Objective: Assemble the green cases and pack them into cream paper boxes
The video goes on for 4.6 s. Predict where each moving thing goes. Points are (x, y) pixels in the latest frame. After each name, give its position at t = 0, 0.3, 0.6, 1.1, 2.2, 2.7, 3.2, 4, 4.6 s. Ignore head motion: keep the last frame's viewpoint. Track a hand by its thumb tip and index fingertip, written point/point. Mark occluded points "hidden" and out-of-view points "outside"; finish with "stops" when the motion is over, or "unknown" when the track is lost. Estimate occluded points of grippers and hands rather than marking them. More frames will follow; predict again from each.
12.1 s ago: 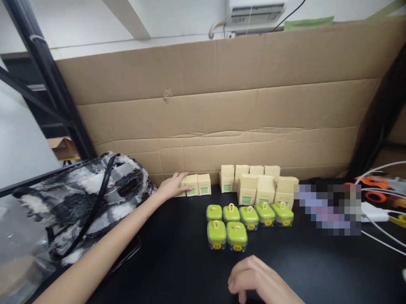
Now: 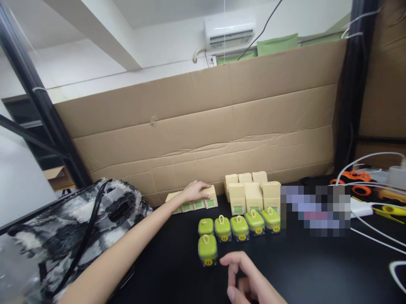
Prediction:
cream paper box: (237, 199) (237, 199) (237, 199) (237, 199) outside outside outside outside outside
green case: (207, 249) (207, 249) (207, 249) (207, 249) (207, 249) (207, 249) (207, 249) (210, 248) (203, 280)
left hand: (210, 193)/(211, 187) (209, 193)/(211, 187) (212, 189)/(213, 183) (237, 187)/(238, 182) outside/(215, 301) outside/(215, 257) outside/(218, 301) outside/(216, 292) outside/(219, 288)

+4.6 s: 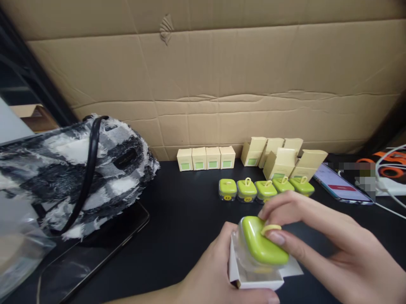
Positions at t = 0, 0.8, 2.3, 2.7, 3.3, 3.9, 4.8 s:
cream paper box: (257, 272) (252, 266) (254, 264) (256, 261) (256, 262) (257, 261) (243, 231)
green case: (260, 245) (249, 258) hidden hidden hidden hidden hidden
left hand: outside/(254, 244) (248, 264)/(232, 216) (243, 259)/(241, 237) (255, 281)/(244, 272) (252, 285)/(250, 233) (254, 286)/(251, 234) (261, 235)/(261, 205)
right hand: (268, 237)/(271, 238) (266, 228)/(254, 234) outside/(259, 263) (267, 250)/(253, 232) (263, 247)/(251, 234) (264, 248)/(250, 229) unknown

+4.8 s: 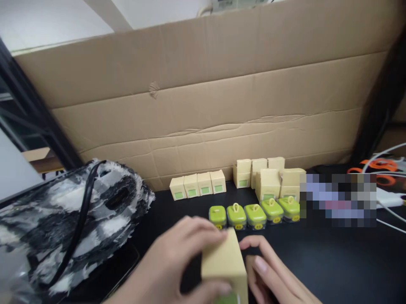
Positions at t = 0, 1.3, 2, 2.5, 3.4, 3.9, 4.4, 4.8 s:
cream paper box: (225, 269) (228, 168) (224, 169) (226, 178) stops
cream paper box: (242, 173) (242, 173) (242, 173) (242, 173) (243, 167) (247, 288) (249, 285) (247, 297)
left hand: (231, 274)/(233, 240) (227, 167)/(228, 159) (225, 168)/(226, 161) (222, 178)/(224, 171) (242, 162)/(239, 157) (238, 292)/(244, 288) outside/(245, 287) outside/(227, 238)

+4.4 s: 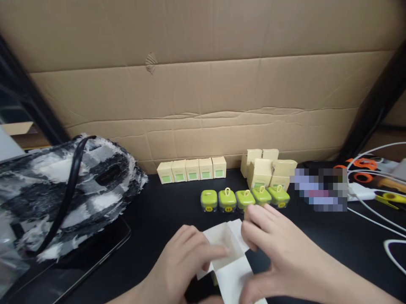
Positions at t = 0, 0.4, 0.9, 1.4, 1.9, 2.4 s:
cream paper box: (232, 258) (228, 268) (220, 275) (224, 272) (226, 272) (218, 289)
green case: (209, 200) (209, 200) (209, 200) (207, 202) (211, 203) (226, 265)
left hand: (225, 300)/(229, 256) (230, 297)/(216, 218) outside/(230, 243) outside/(219, 240) outside/(218, 254) outside/(219, 255)
right hand: (232, 298)/(254, 255) (247, 298)/(252, 264) outside/(251, 284) (207, 207)/(209, 192) (207, 215)/(209, 199) (225, 295)/(217, 259)

